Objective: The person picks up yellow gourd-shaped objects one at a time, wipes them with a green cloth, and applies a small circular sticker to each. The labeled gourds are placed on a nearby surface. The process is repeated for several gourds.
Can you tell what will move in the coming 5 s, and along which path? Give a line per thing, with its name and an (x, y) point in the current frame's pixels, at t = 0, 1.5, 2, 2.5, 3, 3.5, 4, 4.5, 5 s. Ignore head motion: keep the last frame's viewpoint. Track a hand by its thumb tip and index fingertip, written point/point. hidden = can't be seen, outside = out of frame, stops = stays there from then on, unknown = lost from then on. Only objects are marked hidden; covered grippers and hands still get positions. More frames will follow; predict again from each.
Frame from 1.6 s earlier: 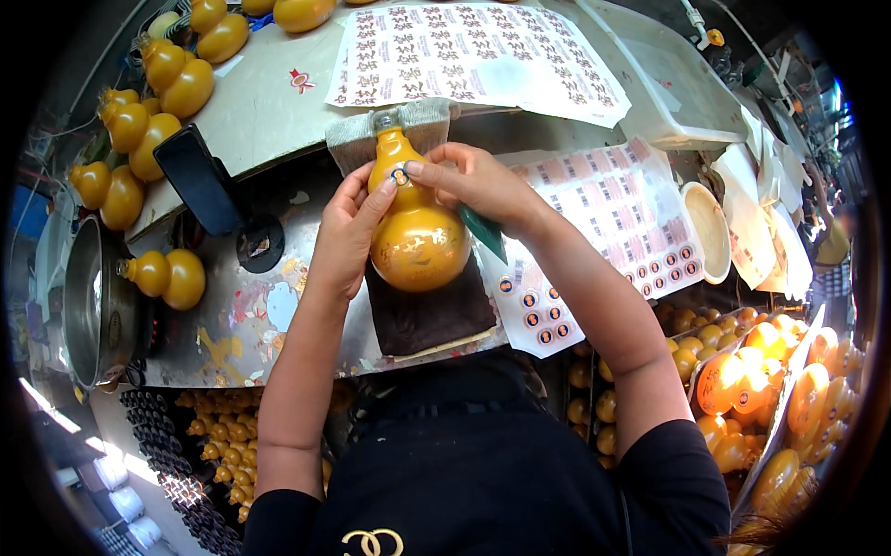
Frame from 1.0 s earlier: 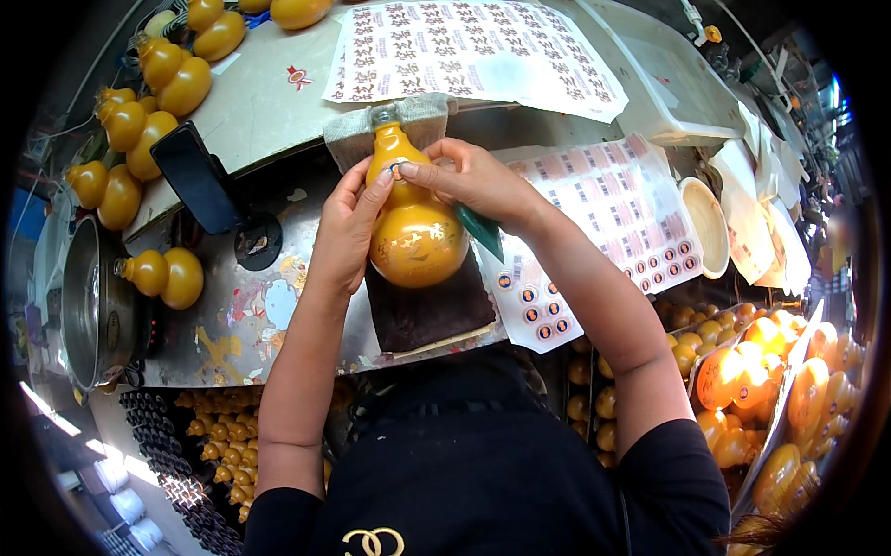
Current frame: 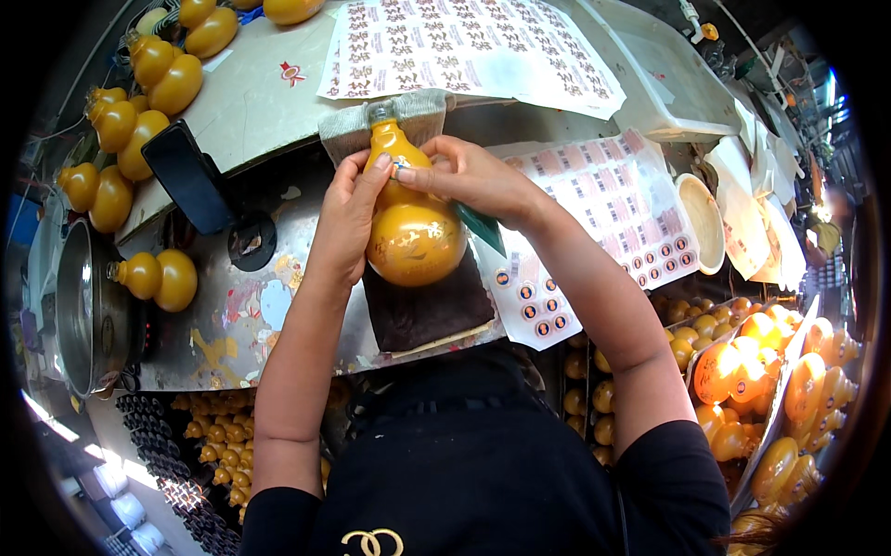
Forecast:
flat green scraper: (483, 228) (486, 232) (478, 234) (481, 232) (483, 235) (431, 148) (410, 125) (402, 117) (409, 200)
left hand: (382, 155)/(389, 151) (385, 170)/(391, 152) (378, 152)/(397, 153) (366, 154)/(394, 153) (371, 163)/(392, 150) (390, 181)/(392, 155) (379, 158)/(392, 151) (370, 153)/(398, 147) (364, 157)/(391, 152)
right hand: (403, 177)/(415, 166) (403, 165)/(413, 173) (400, 153)/(419, 176) (402, 150)/(419, 175) (405, 154)/(417, 175) (428, 141)/(421, 121) (406, 122)/(415, 93) (405, 126)/(401, 97) (446, 218)/(429, 212)

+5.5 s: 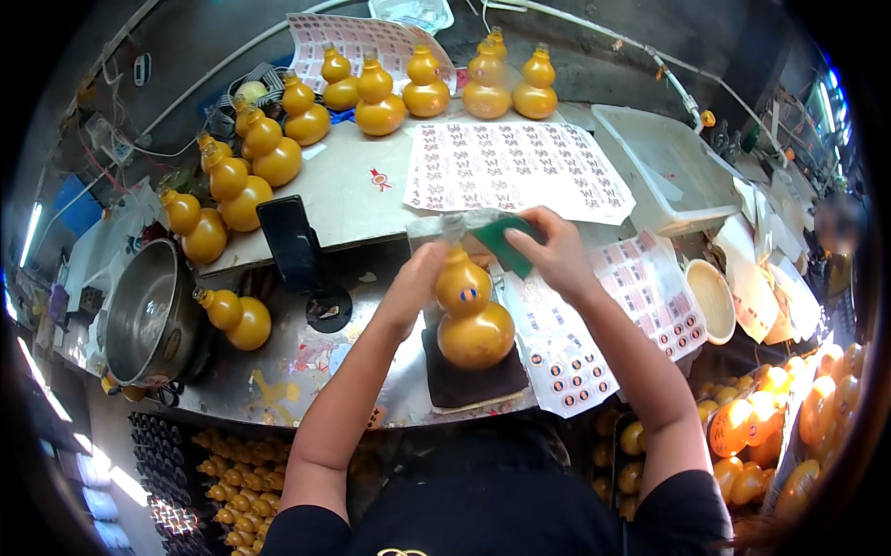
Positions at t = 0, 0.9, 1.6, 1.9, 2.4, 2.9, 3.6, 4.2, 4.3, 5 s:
yellow gourd-shaped bottle with round sticker: (471, 311) (327, 415) (358, 499) (368, 501) hidden hidden hidden hidden hidden hidden
flat green scraper: (507, 243) (568, 311) (511, 339) (485, 381) (500, 385) (562, 363) (588, 356) (574, 375) (560, 378) (439, 365)
yellow gourd-shaped bottle: (338, 83) (338, 83) (338, 83) (338, 83) (338, 83) (338, 83) (340, 91) (177, 106) (110, 175) (77, 240)
blue rubber glove: (341, 117) (341, 117) (341, 117) (341, 117) (341, 117) (341, 117) (341, 117) (199, 148) (144, 224) (127, 277)
left hand: (440, 244)/(458, 247) (264, 396)/(257, 366) (352, 501)/(344, 495) (360, 503)/(357, 500) (380, 487)/(383, 482) (262, 123)/(265, 115) (327, 65)/(321, 63) (143, 67)/(148, 62) (79, 138)/(85, 128) (35, 249)/(37, 231)
right hand: (511, 236)/(513, 225) (575, 287)/(561, 292) (509, 312)/(498, 316) (485, 355)/(479, 351) (511, 360)/(502, 355) (565, 317)/(557, 342) (602, 317)/(590, 332) (574, 307)/(564, 337) (557, 310)/(550, 340) (396, 314)/(393, 309)

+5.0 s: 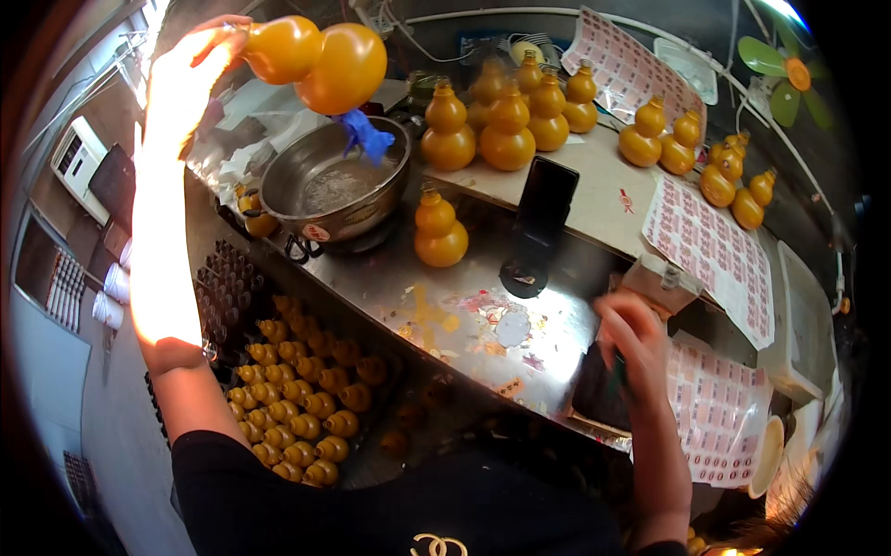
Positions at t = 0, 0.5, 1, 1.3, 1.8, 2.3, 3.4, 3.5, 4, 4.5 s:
flat green scraper: (617, 373) (554, 307) (750, 116) (746, 209) (673, 400) (666, 413) (642, 432) (620, 428) (709, 450) (739, 466)
yellow gourd-shaped bottle: (320, 63) (469, 91) (401, 208) (303, 162) (291, 184) (306, 185) (285, 153) (312, 168) (595, 316) (627, 324)
blue rubber glove: (365, 135) (491, 220) (704, 78) hidden hidden hidden hidden hidden (734, 139) (734, 139)
left hand: (235, 42)/(246, 29) (293, 18)/(315, 10) (320, 165)/(312, 170) (236, 144)/(238, 130) (285, 179)/(284, 171) (300, 192)/(300, 189) (235, 108)/(240, 89) (251, 93)/(262, 82) (627, 249)/(616, 245) (642, 279)/(657, 258)
right hand: (609, 314)/(602, 309) (530, 253)/(525, 246) (740, 78)/(756, 84) (677, 212)/(671, 204) (667, 351)/(658, 345) (665, 363)/(655, 358) (642, 379)/(631, 372) (621, 373)/(610, 365) (742, 425)/(741, 428) (753, 453)/(746, 452)

